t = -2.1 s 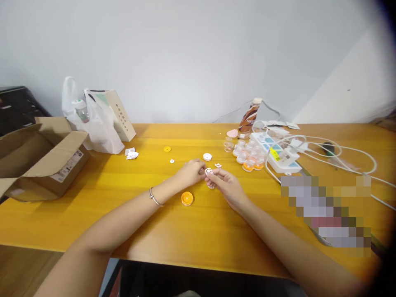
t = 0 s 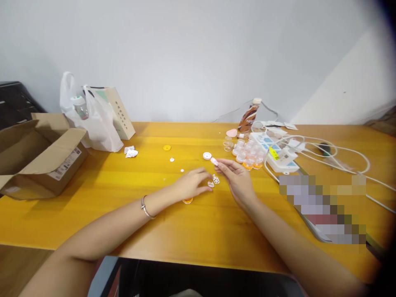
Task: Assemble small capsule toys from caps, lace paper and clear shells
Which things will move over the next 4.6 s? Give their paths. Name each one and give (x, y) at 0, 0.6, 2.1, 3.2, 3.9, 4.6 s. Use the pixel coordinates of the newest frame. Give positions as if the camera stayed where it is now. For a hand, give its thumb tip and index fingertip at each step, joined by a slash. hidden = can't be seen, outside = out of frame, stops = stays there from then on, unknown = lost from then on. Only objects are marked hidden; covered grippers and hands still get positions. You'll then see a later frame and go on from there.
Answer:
white patterned lace cutout: (214, 162) (203, 171) (197, 182) (187, 193) (191, 197) (192, 201)
white patterned lace cutout: (211, 184) (187, 179) (194, 182) hidden hidden hidden
clear plastic shell: (228, 146) (228, 146) (228, 146) (228, 146) (228, 146) (210, 156)
left hand: (212, 189)/(213, 182) (188, 178)/(191, 175) (196, 186)/(198, 179) (188, 193)/(191, 195) (197, 181)/(198, 172) (219, 145)/(217, 149)
right hand: (220, 165)/(219, 161) (208, 175)/(206, 169) (200, 182)/(200, 180) (189, 203)/(189, 191) (193, 206)/(190, 197) (197, 210)/(192, 200)

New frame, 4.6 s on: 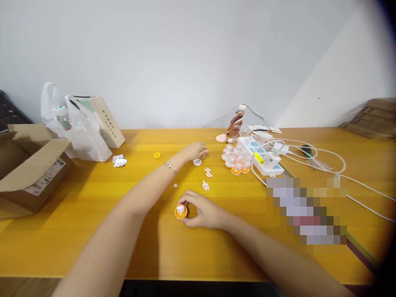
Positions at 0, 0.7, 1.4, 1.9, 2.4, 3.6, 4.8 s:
orange round toy base: (181, 212) (185, 198) (185, 199) (185, 200) (184, 201) (183, 205) (181, 206)
white patterned lace cutout: (181, 210) (181, 193) (180, 196) (179, 196) (178, 196) (177, 199) (176, 201)
clear plastic shell: (197, 164) (175, 175) (177, 196) (176, 196) (176, 196) (175, 199) (175, 200)
left hand: (208, 151)/(207, 155) (174, 169)/(178, 167) (177, 198)/(180, 191) (175, 199)/(179, 189) (174, 200)/(179, 190) (174, 203)/(183, 195) (172, 199)/(177, 193)
right hand: (186, 220)/(180, 209) (182, 205)/(181, 195) (183, 206)/(180, 197) (181, 206)/(180, 204) (179, 207)/(177, 203) (179, 209)/(179, 210) (179, 207)/(177, 211)

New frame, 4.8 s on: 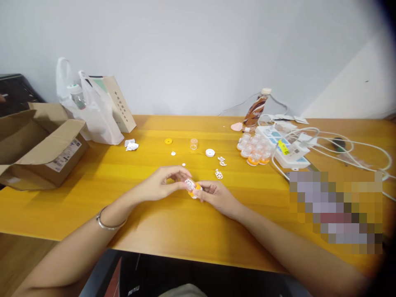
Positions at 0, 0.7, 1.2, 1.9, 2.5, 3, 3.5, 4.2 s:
orange round toy base: (196, 191) (196, 188) (196, 189) (197, 193) (199, 186) (200, 187) (199, 183) (241, 158)
white patterned lace cutout: (190, 186) (191, 179) (191, 183) (192, 184) (192, 177) (192, 179) (191, 178) hidden
clear plastic shell: (189, 184) (191, 178) (190, 181) (191, 183) (192, 176) (191, 178) (190, 177) hidden
left hand: (186, 183)/(191, 178) (184, 184)/(194, 171) (186, 184)/(194, 177) (190, 189)/(196, 179) (198, 188)/(200, 180) (198, 190)/(200, 180) (198, 186)/(198, 179) (193, 183)/(192, 168)
right hand: (193, 192)/(190, 195) (194, 188)/(191, 193) (194, 189)/(191, 193) (197, 194)/(195, 199) (204, 178)/(194, 190) (204, 175)/(194, 191) (198, 185)/(192, 185) (231, 156)/(237, 156)

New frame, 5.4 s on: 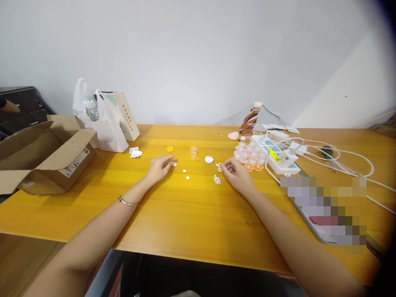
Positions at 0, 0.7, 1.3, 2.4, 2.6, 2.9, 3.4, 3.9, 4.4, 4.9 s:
orange-yellow plastic cap: (170, 149) (163, 155) (162, 157) (188, 186) (188, 185) (188, 185) (189, 186) stops
small white gear: (174, 164) (174, 165) hidden hidden hidden hidden (187, 186) hidden hidden hidden
left hand: (172, 163)/(174, 158) (166, 157)/(167, 153) (186, 180)/(185, 182) (189, 191)/(193, 183) (181, 179)/(185, 174) (168, 179)/(167, 177) (185, 183)/(186, 184) (188, 188)/(190, 189) (186, 189)/(191, 188) (185, 191)/(190, 191)
right hand: (220, 165)/(224, 169) (217, 169)/(219, 171) (215, 171)/(216, 173) (214, 172)/(215, 174) (215, 172)/(215, 174) (206, 179)/(207, 182) (190, 190)/(189, 178) (190, 192)/(189, 180) (191, 192)/(189, 186) (191, 192)/(189, 190)

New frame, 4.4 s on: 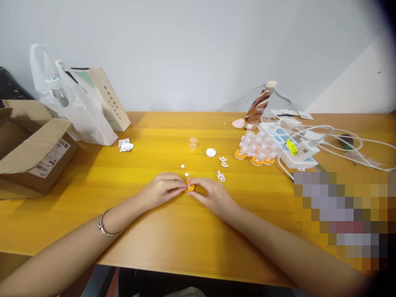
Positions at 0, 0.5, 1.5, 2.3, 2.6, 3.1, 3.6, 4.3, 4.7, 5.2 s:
tiny white gear: (183, 166) (183, 166) (183, 166) (188, 180) (190, 187) (191, 189) (191, 190) (191, 187) hidden hidden
left hand: (184, 190)/(190, 188) (184, 192)/(189, 191) (179, 170)/(182, 166) (185, 166)/(187, 167) (189, 187)/(194, 186) (189, 191)/(192, 190) (188, 191)/(191, 190) (191, 185)/(190, 185) (191, 184)/(192, 182) (193, 187)/(196, 188)
right hand: (191, 192)/(188, 185) (191, 193)/(188, 189) (193, 192)/(192, 191) (193, 194)/(193, 180) (194, 195)/(195, 181) (194, 194)/(196, 181) (194, 195)/(195, 182) (194, 193)/(195, 182) (194, 193)/(194, 179) (199, 185)/(197, 178)

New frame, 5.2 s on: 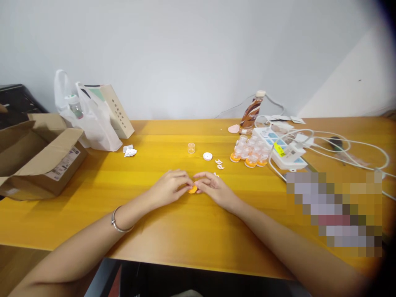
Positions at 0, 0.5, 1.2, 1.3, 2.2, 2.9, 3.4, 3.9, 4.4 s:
orange-yellow plastic cap: (193, 189) (195, 186) (198, 183) (198, 184) (197, 178) (218, 155) (213, 161) (200, 173) (199, 179)
white round cap: (207, 156) (207, 156) (207, 156) (207, 156) (207, 156) (207, 156) (197, 162) (184, 170) (194, 179)
tiny white gear: hidden (185, 176) hidden hidden (197, 177) (219, 154) (213, 159) (201, 171) hidden
left hand: (191, 187)/(193, 188) (184, 176)/(185, 171) (188, 189)/(196, 186) (189, 191)/(198, 188) (187, 187)/(196, 184) (197, 187)/(205, 178) (208, 161)/(212, 158) (180, 173)/(187, 162) (194, 185)/(198, 175)
right hand: (195, 184)/(194, 179) (196, 182)/(197, 180) (199, 181)/(201, 179) (199, 181)/(201, 180) (199, 183)/(201, 176) (218, 161)/(221, 152) (213, 166)/(215, 155) (202, 179)/(201, 168) (198, 188)/(196, 175)

